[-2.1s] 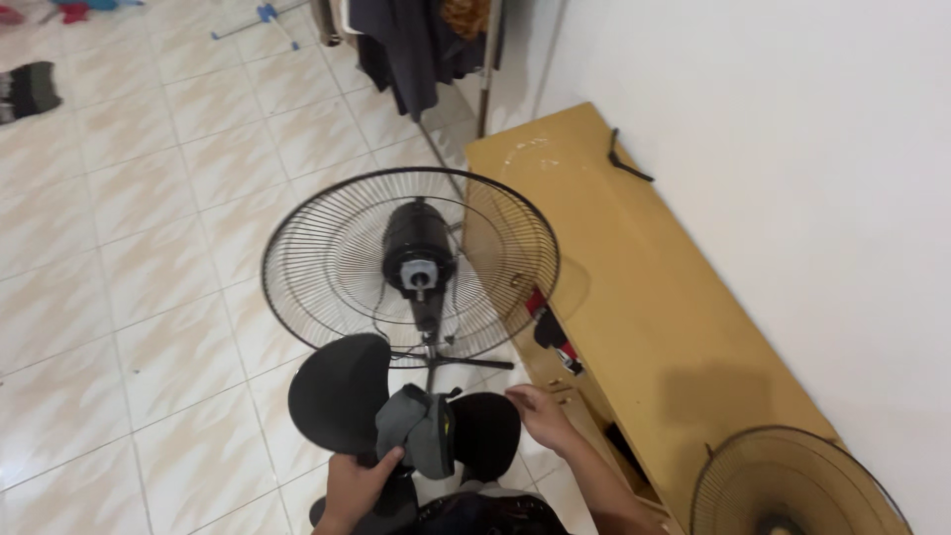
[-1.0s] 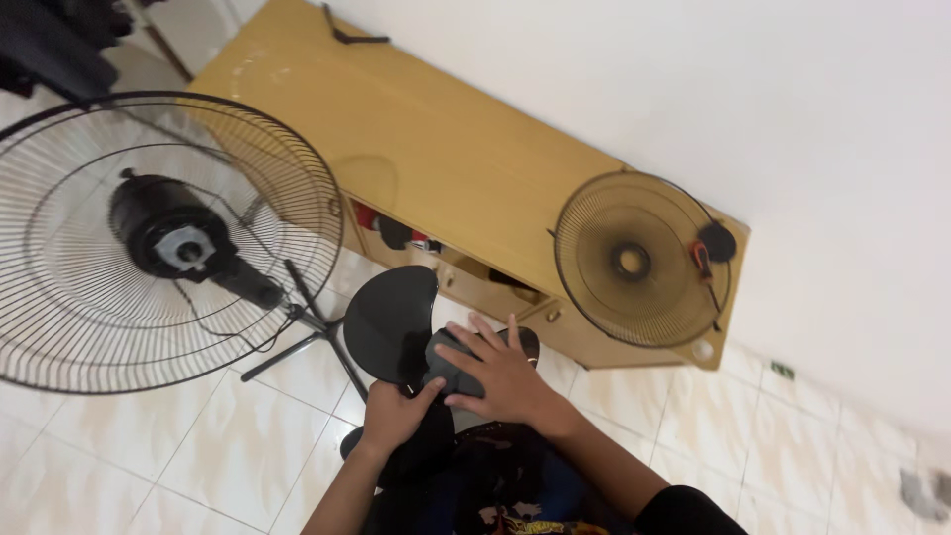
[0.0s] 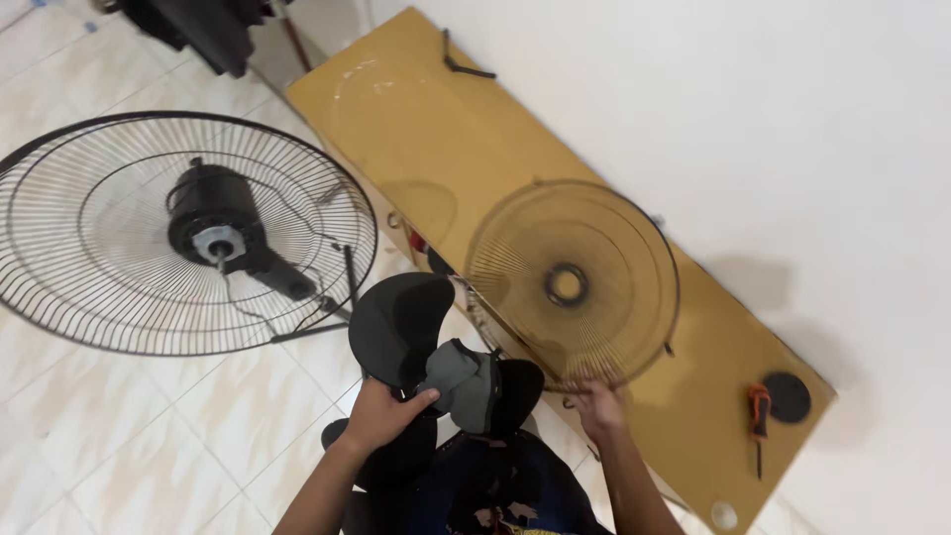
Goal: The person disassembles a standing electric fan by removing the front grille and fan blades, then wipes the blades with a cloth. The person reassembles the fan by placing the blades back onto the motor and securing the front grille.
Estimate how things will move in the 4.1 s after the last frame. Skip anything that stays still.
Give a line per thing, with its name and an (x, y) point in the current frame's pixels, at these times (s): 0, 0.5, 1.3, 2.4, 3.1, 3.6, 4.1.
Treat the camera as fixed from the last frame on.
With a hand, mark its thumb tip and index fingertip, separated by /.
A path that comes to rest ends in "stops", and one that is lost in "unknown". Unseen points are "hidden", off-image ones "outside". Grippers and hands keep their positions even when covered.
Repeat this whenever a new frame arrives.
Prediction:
black three-blade fan propeller: (419, 383) (381, 421) (354, 448) (344, 487) (345, 489) (296, 470) (280, 477)
gray cloth: (461, 385) (422, 402) (386, 415) (372, 454) (393, 395) (356, 409) (379, 371)
round black wire front grille: (571, 285) (450, 191) (396, 160) stops
left hand: (435, 394)/(422, 372) (397, 425)/(380, 420) (367, 445)/(351, 444) (362, 493)/(346, 475) (341, 493)/(334, 482) (292, 474)/(292, 469) (280, 488)/(270, 467)
right hand: (585, 378)/(595, 358) (497, 260)/(498, 245) (466, 256)/(461, 257) (373, 486)/(369, 438) (391, 410)/(390, 360) (362, 434)/(345, 388) (372, 386)/(370, 347)

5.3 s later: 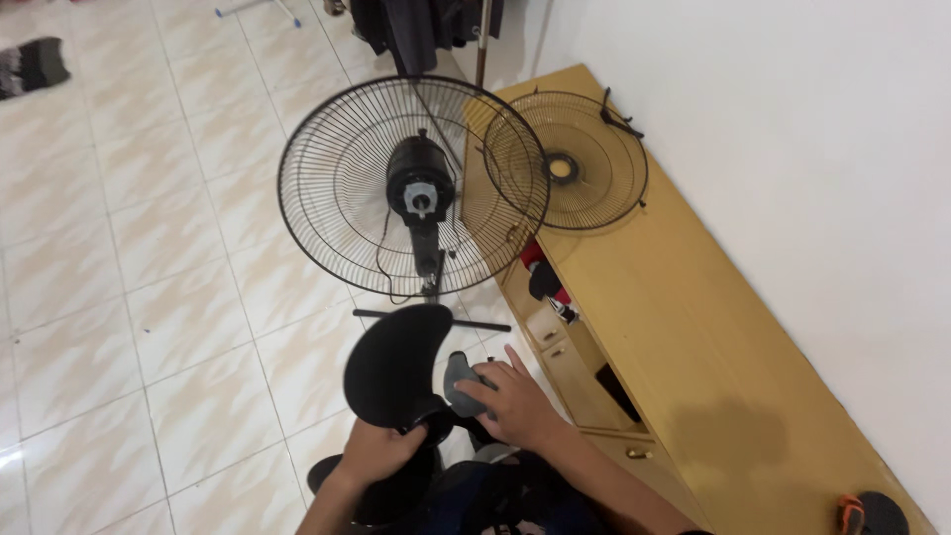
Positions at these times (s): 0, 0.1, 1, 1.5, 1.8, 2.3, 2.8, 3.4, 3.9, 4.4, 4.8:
black three-blade fan propeller: (425, 416) (423, 416) (418, 410) (426, 411) (412, 410) (423, 380) (422, 374) (429, 374) (419, 391) (413, 397) (414, 403)
gray cloth: (465, 385) (468, 381) (494, 350) (487, 358) (497, 338) (502, 330) (529, 334) (510, 359) (532, 322) (516, 335) (514, 354)
left hand: (421, 428)/(427, 397) (421, 428)/(425, 395) (418, 418)/(421, 391) (424, 417)/(424, 388) (410, 416)/(411, 393) (418, 380)/(415, 367) (419, 373)/(420, 363) (431, 379)/(426, 366) (413, 399)/(412, 385) stops
right hand: (480, 415)/(459, 385) (482, 413)/(462, 382) (500, 381)/(490, 347) (484, 391)/(469, 364) (499, 368)/(492, 335) (495, 371)/(484, 342) (518, 359)/(524, 336) (503, 391)/(506, 351) (518, 352)/(529, 316) (505, 371)/(506, 330) (502, 389)/(503, 347)

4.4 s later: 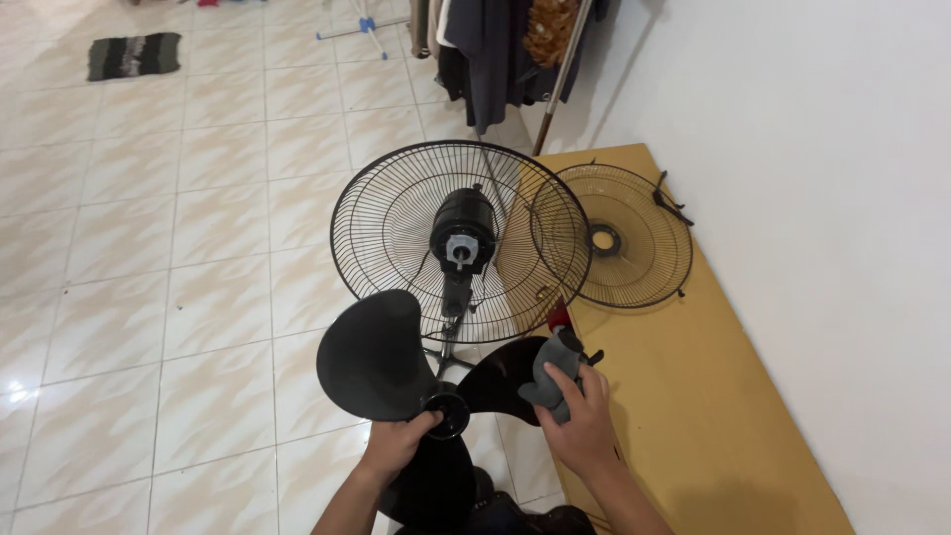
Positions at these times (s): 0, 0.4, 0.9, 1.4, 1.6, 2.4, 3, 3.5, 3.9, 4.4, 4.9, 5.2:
black three-blade fan propeller: (443, 413) (443, 419) (453, 390) (462, 375) (465, 373) (477, 362) (478, 355) (474, 320) (484, 327) (536, 307) (511, 336) (515, 342)
gray cloth: (556, 372) (550, 390) (545, 363) (525, 373) (558, 342) (574, 319) (562, 335) (548, 332) (534, 344) (589, 320) (626, 308) (547, 350)
left hand: (436, 415)/(438, 400) (438, 418)/(440, 400) (448, 387)/(445, 376) (458, 374)/(453, 360) (463, 371)/(457, 357) (475, 365)/(466, 346) (478, 357)/(469, 342) (475, 323)/(472, 322) (480, 325)/(479, 325) (536, 377)/(522, 348) (524, 363)/(510, 310) (527, 371)/(513, 316)
right hand: (538, 405)/(548, 365) (531, 423)/(542, 381) (529, 391)/(544, 353) (524, 412)/(517, 370) (548, 377)/(556, 338) (564, 352)/(576, 313) (554, 364)/(564, 328) (537, 368)/(538, 326) (520, 373)/(527, 341) (584, 344)/(584, 310) (602, 316)/(626, 301) (539, 381)/(541, 348)

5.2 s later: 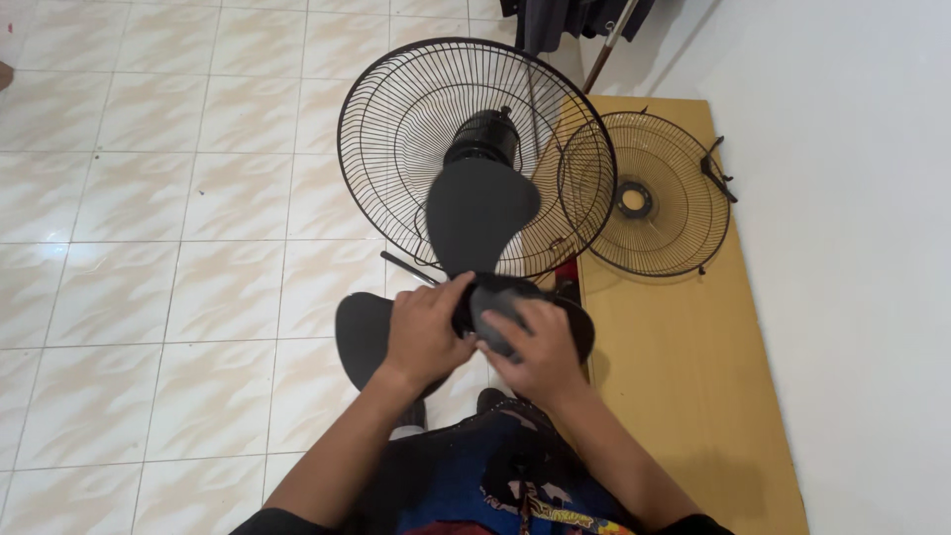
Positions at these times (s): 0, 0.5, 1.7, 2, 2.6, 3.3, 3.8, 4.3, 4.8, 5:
black three-blade fan propeller: (468, 303) (472, 315) (476, 323) (480, 324) (479, 321) (463, 320) (488, 345) (425, 289) (452, 298) (453, 325)
gray cloth: (499, 320) (499, 338) (497, 366) (508, 355) (529, 339) (618, 303) (547, 339) (594, 333) (566, 366) (543, 318)
left hand: (476, 336)/(471, 276) (476, 344)/(476, 291) (477, 347)/(484, 303) (479, 357)/(488, 307) (491, 345)/(473, 293) (473, 346)/(460, 291) (493, 368)/(492, 317) (449, 315)/(410, 277) (470, 330)/(446, 276) (457, 304)/(459, 274)
right hand: (485, 350)/(492, 317) (507, 354)/(504, 319) (492, 379)/(476, 347) (506, 371)/(493, 334) (509, 350)/(511, 312) (579, 310)/(598, 291) (520, 354)/(521, 323) (605, 318)/(593, 297) (543, 337)/(520, 317) (516, 328)/(533, 278)

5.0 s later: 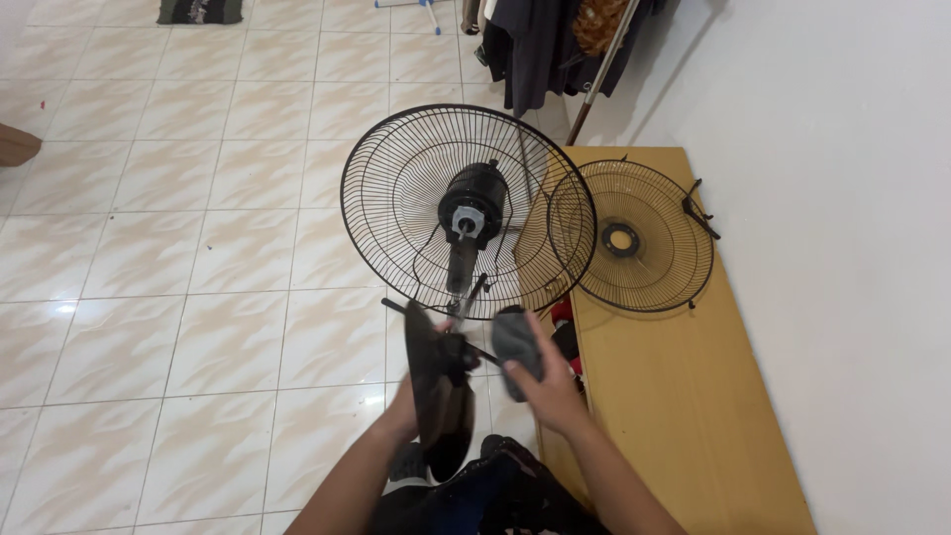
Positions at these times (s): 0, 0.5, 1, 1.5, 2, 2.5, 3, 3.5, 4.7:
black three-blade fan propeller: (446, 372) (449, 371) (460, 378) (444, 371) (454, 368) (465, 379) (473, 379) (469, 388) (482, 376)
gray cloth: (516, 351) (471, 382) (493, 368) (561, 374) (659, 439) stops
left hand: (449, 350)/(451, 322) (449, 366)/(455, 335) (463, 380)/(466, 342) (436, 377)/(433, 342) (457, 381)/(452, 346) (466, 387)/(474, 358) (465, 391)/(467, 374) (488, 419)/(459, 381) (482, 395)/(473, 380)
right hand: (507, 371)/(521, 322) (471, 402)/(469, 373) (483, 384)/(494, 348) (550, 391)/(569, 362) (620, 426)/(655, 401) (480, 401)/(487, 369) (487, 387)/(493, 376) (497, 388)/(510, 378) (491, 404)/(488, 392)

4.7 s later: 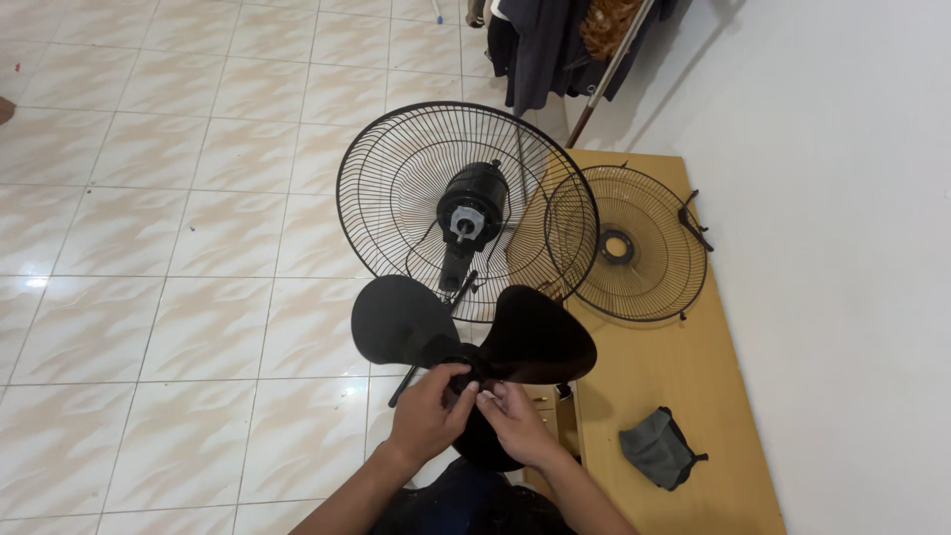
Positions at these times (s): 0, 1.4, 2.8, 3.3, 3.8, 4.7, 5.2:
black three-blade fan propeller: (473, 366) (471, 383) (493, 388) (481, 389) stops
left hand: (473, 386)/(464, 370) (481, 400)/(457, 388) (494, 413)/(472, 399) (472, 395)/(460, 397) (474, 387)/(471, 391) (468, 377)/(470, 380) (465, 376)/(466, 380)
right hand: (479, 394)/(477, 381) (489, 410)/(488, 388) (515, 400)/(498, 395) (487, 410)/(483, 398) (489, 418)/(483, 398) (482, 413)/(492, 381) (482, 417)/(478, 405)

